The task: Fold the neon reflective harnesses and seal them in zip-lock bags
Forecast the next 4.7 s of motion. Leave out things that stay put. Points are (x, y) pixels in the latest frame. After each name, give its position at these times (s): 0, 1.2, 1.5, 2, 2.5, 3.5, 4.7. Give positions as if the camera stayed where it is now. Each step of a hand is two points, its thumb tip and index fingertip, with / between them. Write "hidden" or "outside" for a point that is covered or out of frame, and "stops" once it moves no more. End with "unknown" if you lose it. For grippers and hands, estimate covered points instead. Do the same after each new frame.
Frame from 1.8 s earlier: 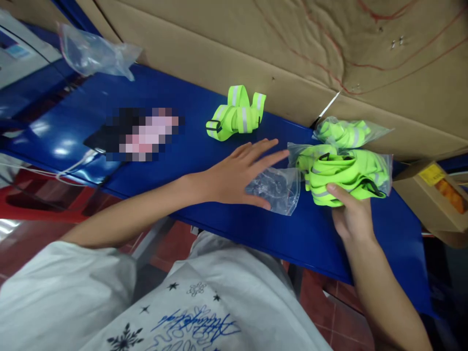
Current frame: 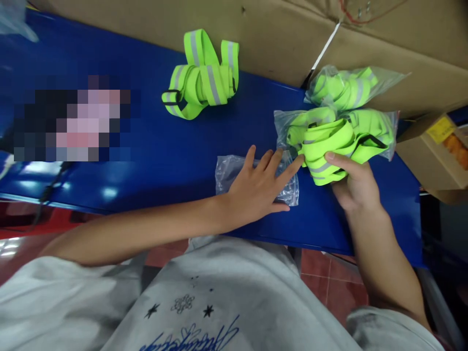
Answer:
rolled neon reflective harness: (333, 149) (310, 178) (309, 179) (297, 177) (289, 186) (288, 170) (287, 170)
clear zip-lock bag: (256, 178) (244, 152) (244, 157) (240, 160) (234, 164) hidden (229, 159)
left hand: (283, 205)/(301, 158) (280, 180)/(321, 158) (286, 178)/(337, 164) (284, 179)/(328, 158) (284, 187)/(317, 132) unknown
right hand: (323, 153)/(334, 132) (294, 178)/(305, 163) (297, 178)/(308, 159) (304, 178)/(304, 149) (297, 186)/(283, 175) (291, 182)/(294, 154) (283, 178)/(279, 168)

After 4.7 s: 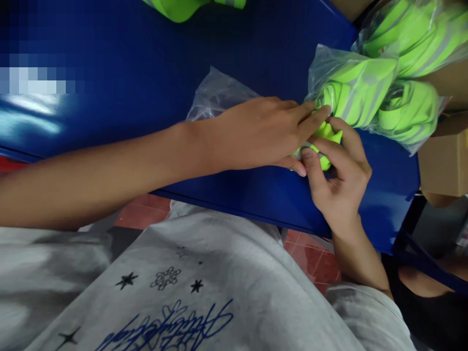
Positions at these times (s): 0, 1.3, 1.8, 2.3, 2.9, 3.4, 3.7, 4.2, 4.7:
rolled neon reflective harness: (316, 144) (305, 159) (282, 166) (260, 173) (253, 172) (260, 165) (261, 167) (263, 179) (267, 180)
clear zip-lock bag: (234, 112) (254, 166) (257, 165) (261, 163) (253, 162) (260, 153) (262, 155) (264, 169) (266, 173)
left hand: (292, 162)/(329, 110) (332, 199)/(300, 159) unknown
right hand: (307, 155)/(303, 140) (306, 174)/(331, 139) (282, 230)/(274, 206) (325, 177)/(330, 144) (294, 165)/(303, 171) (315, 156)/(322, 158) (319, 155)/(326, 159) (315, 156)/(318, 165) (310, 159)/(315, 166)

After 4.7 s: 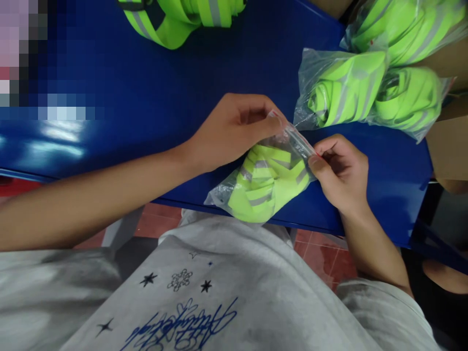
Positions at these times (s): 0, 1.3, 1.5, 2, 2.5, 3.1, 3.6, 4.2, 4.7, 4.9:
rolled neon reflective harness: (268, 182) (270, 195) (266, 201) (265, 202) (264, 201) (267, 203) (264, 192) (256, 192) (244, 201) (241, 206)
clear zip-lock bag: (266, 175) (268, 189) (265, 194) (263, 195) (263, 195) (265, 198) (264, 186) (262, 187) (250, 196) (247, 202)
left hand: (303, 125)/(294, 133) (302, 145)/(289, 152) (300, 152)/(290, 158) (301, 154)/(294, 158) (303, 155)/(294, 160) (302, 157)/(296, 163) (308, 130)/(292, 145) (298, 148)/(294, 161) (294, 169)/(286, 177) (295, 179)/(277, 185)
right hand: (309, 158)/(314, 164) (299, 160)/(304, 163) (296, 163)/(300, 164) (293, 164)/(298, 162) (293, 163)/(297, 164) (292, 167)/(296, 166) (303, 163)/(308, 174) (305, 156)/(300, 168) (297, 167)/(294, 176) (289, 180)/(294, 181)

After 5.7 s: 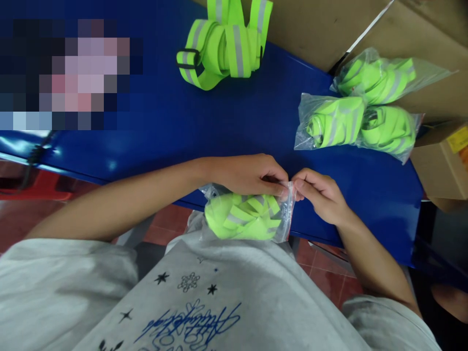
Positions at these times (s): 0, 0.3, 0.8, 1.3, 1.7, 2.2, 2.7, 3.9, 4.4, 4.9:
rolled neon reflective harness: (244, 215) (243, 216) (246, 211) (247, 212) (247, 214) (249, 215) (249, 214) (256, 212) stops
clear zip-lock bag: (249, 212) (249, 212) (250, 207) (252, 209) (251, 209) (252, 210) (252, 210) (263, 209) stops
left hand: (294, 197)/(277, 203) (293, 197)/(273, 202) (292, 187)/(282, 195) (291, 185)/(279, 193) (290, 184)/(276, 192) (286, 182)/(278, 191) (286, 182)/(276, 190) (300, 179)/(286, 191) (296, 188)/(281, 198) (300, 188)/(284, 193)
right hand: (294, 181)/(292, 192) (294, 186)/(293, 190) (287, 190)/(290, 184) (290, 186)/(297, 186) (286, 191)/(294, 189) (286, 185)/(291, 184) (287, 186)/(292, 182) (298, 179)/(298, 186) stops

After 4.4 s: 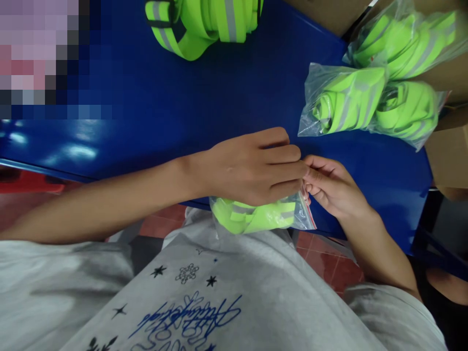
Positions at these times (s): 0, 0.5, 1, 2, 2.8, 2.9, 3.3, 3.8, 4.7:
rolled neon reflective harness: (254, 211) (253, 212) (259, 199) (270, 202) (272, 199) (271, 193) (275, 182) (276, 165) (286, 40)
clear zip-lock bag: (262, 208) (261, 209) (265, 196) (268, 198) (269, 197) (269, 191) (273, 179) (276, 163) (288, 39)
left hand: (299, 183)/(282, 192) (304, 183)/(286, 188) (291, 150)/(287, 156) (285, 152)/(287, 159) (289, 149)/(282, 159) (290, 143)/(279, 154) (282, 134)/(283, 143) (273, 101)/(266, 100) unknown
right hand: (299, 170)/(300, 180) (301, 170)/(299, 178) (303, 175)/(294, 166) (302, 182)/(302, 173) (316, 177)/(313, 179) (317, 175)/(311, 176) (319, 165)/(315, 158) unknown

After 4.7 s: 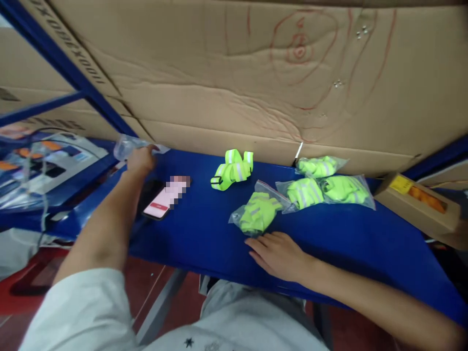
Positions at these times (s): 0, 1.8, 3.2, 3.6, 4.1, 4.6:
loose neon reflective harness: (233, 171) (229, 164) hidden (327, 184) (334, 229) (331, 250)
crumpled empty clear zip-lock bag: (134, 148) (300, 165) stops
left hand: (175, 145)/(168, 140) (231, 169)/(233, 151) unknown
right hand: (253, 250)/(249, 244) (302, 204)/(299, 205) unknown

